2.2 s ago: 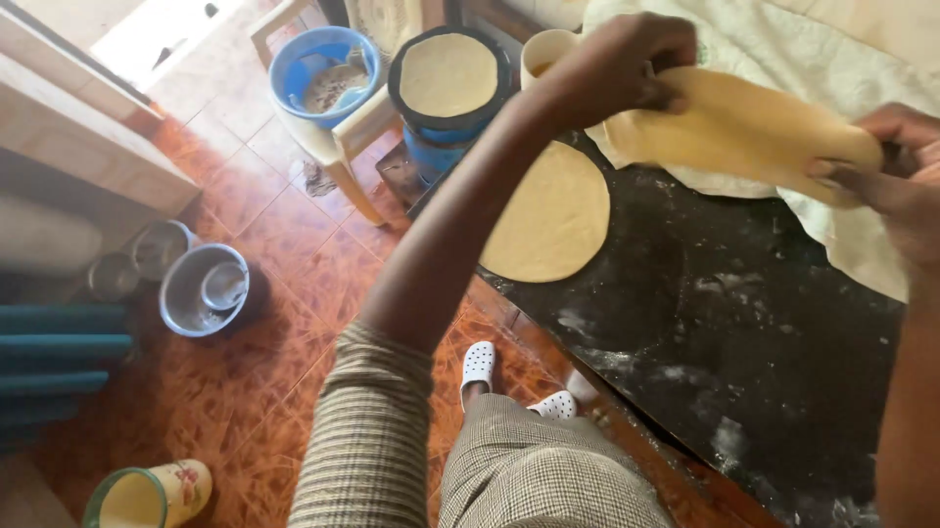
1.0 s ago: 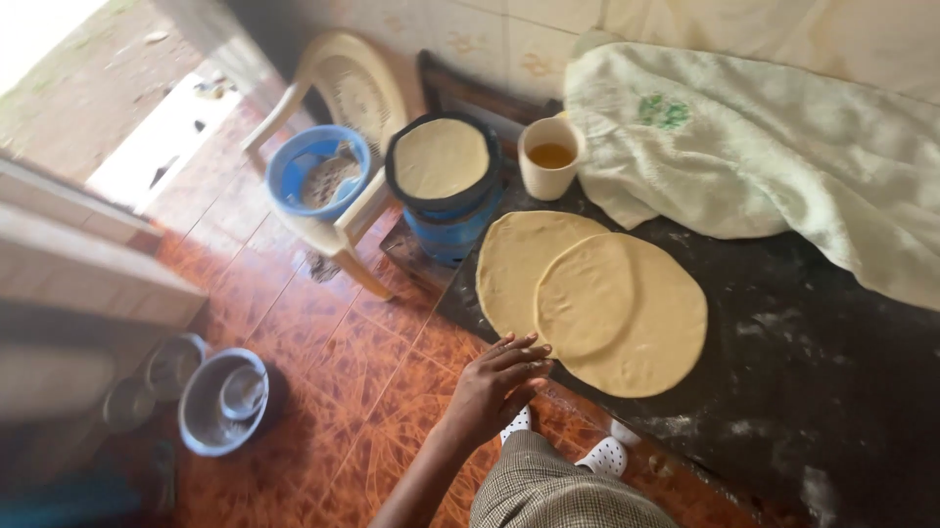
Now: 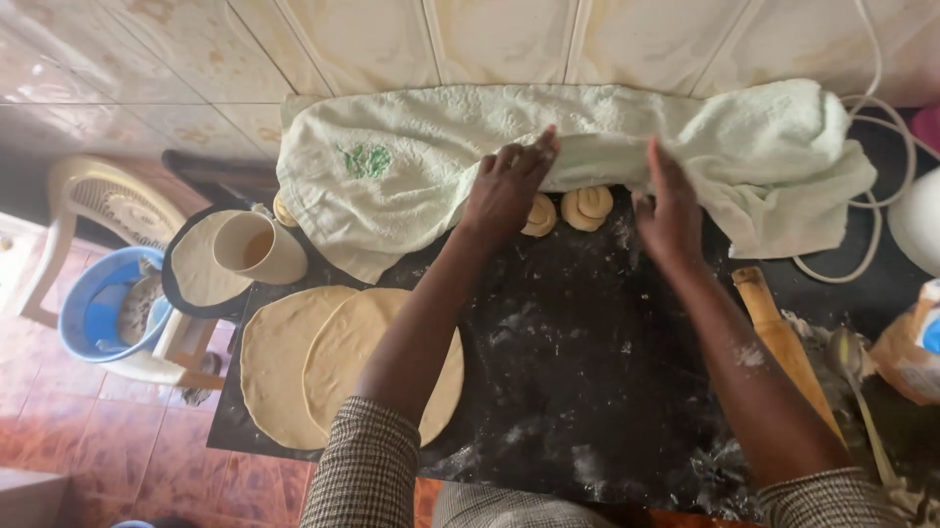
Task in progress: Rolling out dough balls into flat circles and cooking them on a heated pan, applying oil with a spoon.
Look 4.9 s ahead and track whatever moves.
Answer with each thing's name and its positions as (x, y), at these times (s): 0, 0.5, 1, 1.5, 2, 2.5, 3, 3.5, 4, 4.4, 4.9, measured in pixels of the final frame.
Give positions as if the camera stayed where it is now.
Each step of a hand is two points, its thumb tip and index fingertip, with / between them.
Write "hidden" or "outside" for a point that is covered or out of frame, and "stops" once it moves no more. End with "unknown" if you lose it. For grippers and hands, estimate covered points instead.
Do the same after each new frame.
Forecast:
pale green towel: (566, 147) (579, 137) (515, 154) (454, 162) (462, 155) (490, 143) (483, 143) (491, 140) (463, 151) (522, 148) (499, 169)
dough ball: hidden hidden hidden (770, 167) (747, 165) (649, 181) (648, 172) (648, 172) (648, 172) hidden hidden
dough ball: hidden hidden hidden (741, 122) (741, 122) (741, 122) (716, 125) (660, 119) (667, 130) hidden hidden
round piece of dough: hidden hidden hidden (797, 124) (797, 124) (797, 124) (797, 124) (797, 124) (786, 125) (817, 112) (876, 88)
left hand: (533, 195)/(555, 145) (486, 152)/(490, 148) outside/(661, 19) (528, 95)/(480, 32) (613, 118)/(605, 95) outside outside outside (836, 2)/outside (692, 151)/(693, 133) (557, 302)/(566, 291)
right hand: (633, 189)/(651, 137) (804, 87)/(807, 79) (802, 54)/(797, 18) (772, 167)/(800, 151) (743, 169)/(753, 136) (653, 170)/(641, 151) (697, 138)/(728, 105) (659, 118)/(662, 90) (752, 136)/(788, 111) (806, 115)/(814, 101) (837, 81)/(892, 68)

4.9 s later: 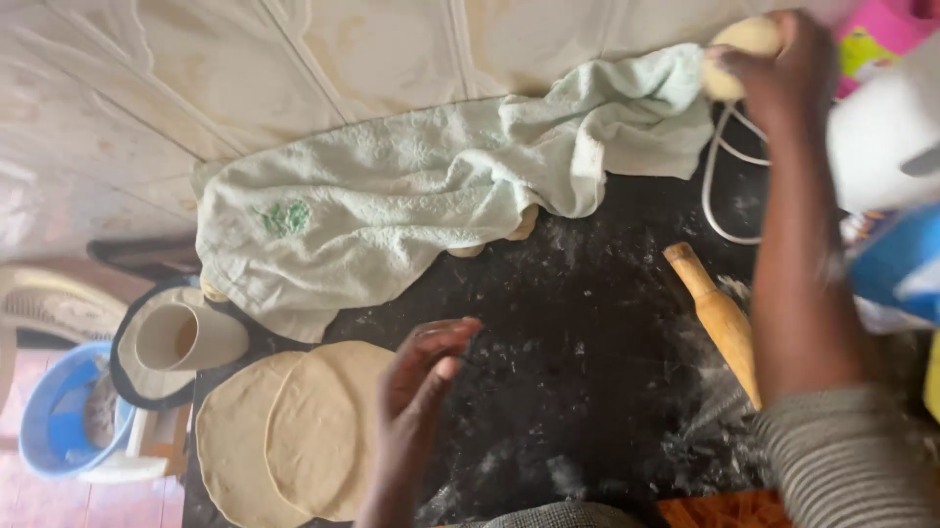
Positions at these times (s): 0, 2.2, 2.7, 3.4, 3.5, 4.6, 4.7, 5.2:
round piece of dough: (742, 56) outside outside (587, 421) (579, 424) (596, 421) stops
metal spoon: hidden hidden (787, 387) (787, 387) (787, 387) (810, 335) (824, 332) (786, 354)
left hand: (452, 361)/(466, 342) outside outside (526, 471)/(518, 434) (513, 482)/(518, 452) (549, 475)/(559, 465) (547, 472)/(557, 464) outside

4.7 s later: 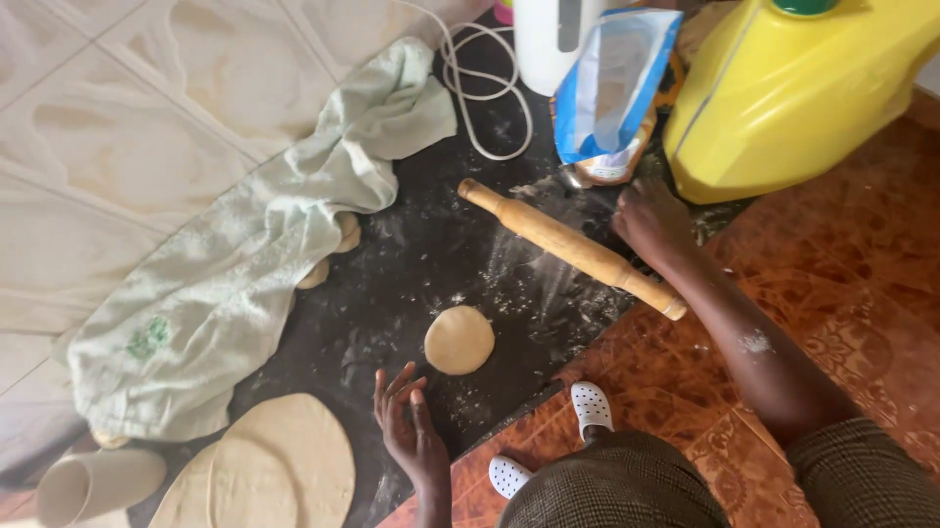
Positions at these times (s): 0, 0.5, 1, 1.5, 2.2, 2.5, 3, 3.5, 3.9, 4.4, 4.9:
round piece of dough: (460, 340) (460, 340) (460, 340) (460, 340) (458, 353) (372, 366) (475, 344) (461, 335) stops
metal spoon: (590, 186) (542, 212) (25, 518) hidden hidden hidden hidden hidden hidden hidden hidden
wooden rolling pin: (570, 248) (570, 248) hidden hidden (561, 234) (572, 232) (527, 247) (465, 290) (466, 335) (460, 346) (491, 335)
left hand: (412, 396)/(424, 387) (397, 495)/(406, 487) outside outside (460, 351)/(439, 333) (382, 374)/(364, 358) (485, 375)/(476, 333) (371, 289)/(326, 267) (393, 346)/(374, 311) (407, 380)/(371, 340) (450, 305)/(439, 290)
right hand: (618, 219)/(628, 218) (576, 242)/(576, 243) (81, 462)/(111, 449) (265, 421)/(248, 393) (612, 280)/(641, 262) (623, 275)/(642, 248) (562, 279)/(557, 239) (446, 232)/(445, 186) (502, 296)/(497, 254) (477, 333)/(474, 284) (527, 325)/(513, 299)

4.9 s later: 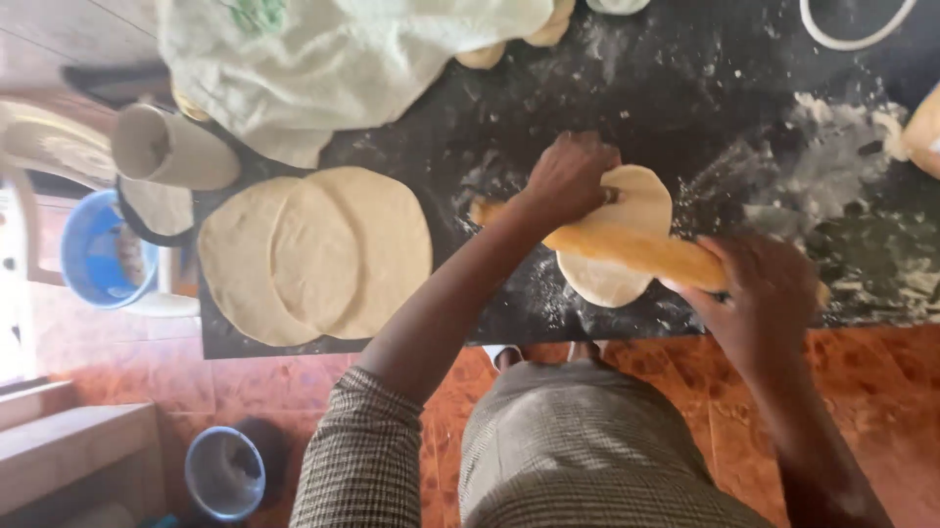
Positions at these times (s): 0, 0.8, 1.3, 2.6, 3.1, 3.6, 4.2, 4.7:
round piece of dough: (614, 235) (676, 206) (644, 223) (644, 223) (644, 223) (644, 223) (607, 235) (664, 198)
wooden rolling pin: (646, 254) (811, 254) (714, 280) (654, 282) (691, 193) (772, 211) (822, 210) (822, 199)
left hand: (616, 189)/(617, 163) (705, 266)/(710, 266) (570, 274)/(586, 262) (566, 249)/(567, 189) (628, 151)/(604, 63) (592, 178)/(583, 141) (628, 226)/(595, 219) (767, 260)/(753, 228)
right hand: (693, 269)/(712, 238) (842, 271)/(914, 269) (741, 294)/(775, 264) (741, 291)/(759, 243) (804, 163)/(865, 114) (809, 288)/(870, 253) (885, 290)/outside (867, 276)/(938, 257)

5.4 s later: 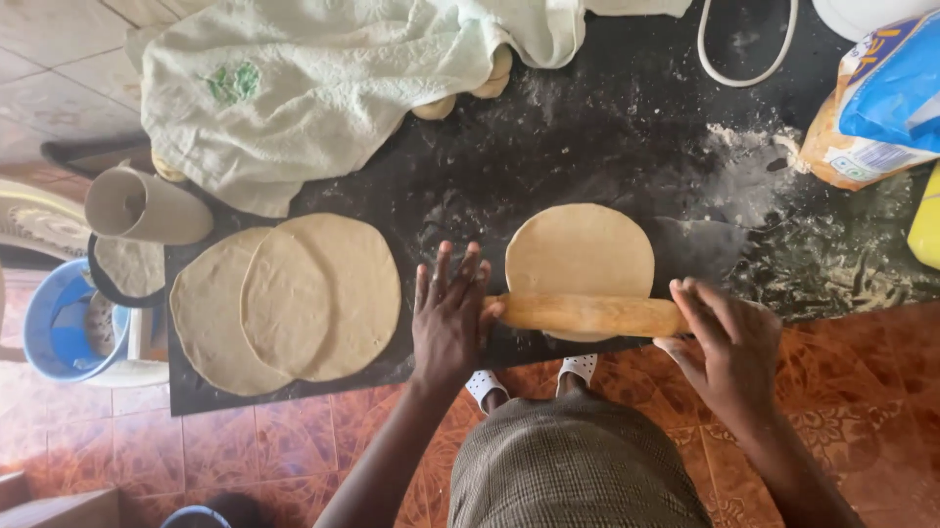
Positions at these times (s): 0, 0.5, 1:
wooden rolling pin: (602, 315) (599, 260) (590, 201)
left hand: (503, 303)/(488, 258) (515, 256)/(483, 197) (514, 173)/(458, 117)
right hand: (662, 328)/(677, 283) (669, 247)/(697, 191) (664, 174)/(700, 119)

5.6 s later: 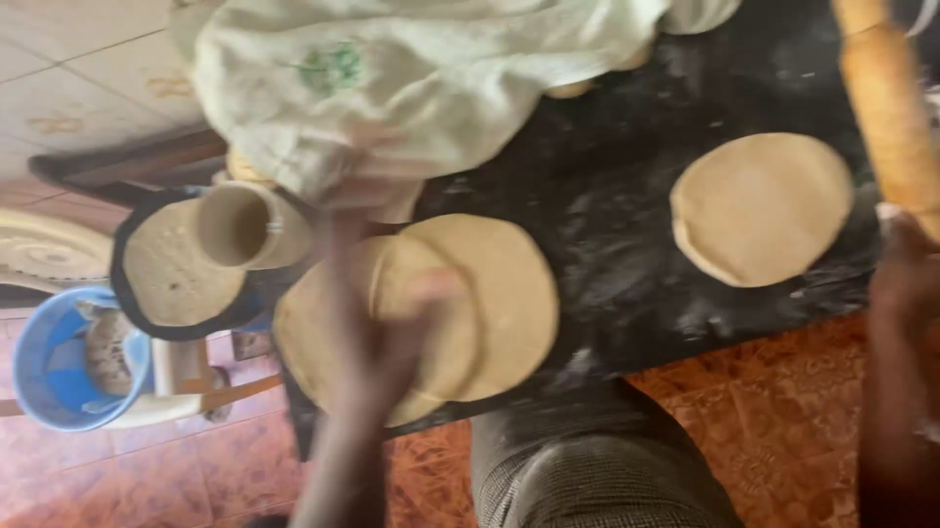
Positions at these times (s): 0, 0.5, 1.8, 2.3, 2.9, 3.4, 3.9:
round piece of dough: (762, 208) (793, 211) (760, 213) (760, 213) (760, 213) (760, 213) (719, 214)
wooden rolling pin: (896, 125) outside (802, 218) (809, 265) (836, 262) (811, 248) (914, 159)
left hand: (469, 262)/(425, 179) (742, 181)/(730, 160) (709, 164)/(683, 103) (700, 239)/(677, 175) (730, 310)/(688, 231) (737, 247)/(686, 166) (720, 169)/(696, 117)
right hand: (907, 217)/(930, 212) (845, 185)/(867, 117) (906, 184)/(918, 118) (865, 290)/(890, 238) (882, 318)/(914, 257) (853, 267)/(905, 204) outside

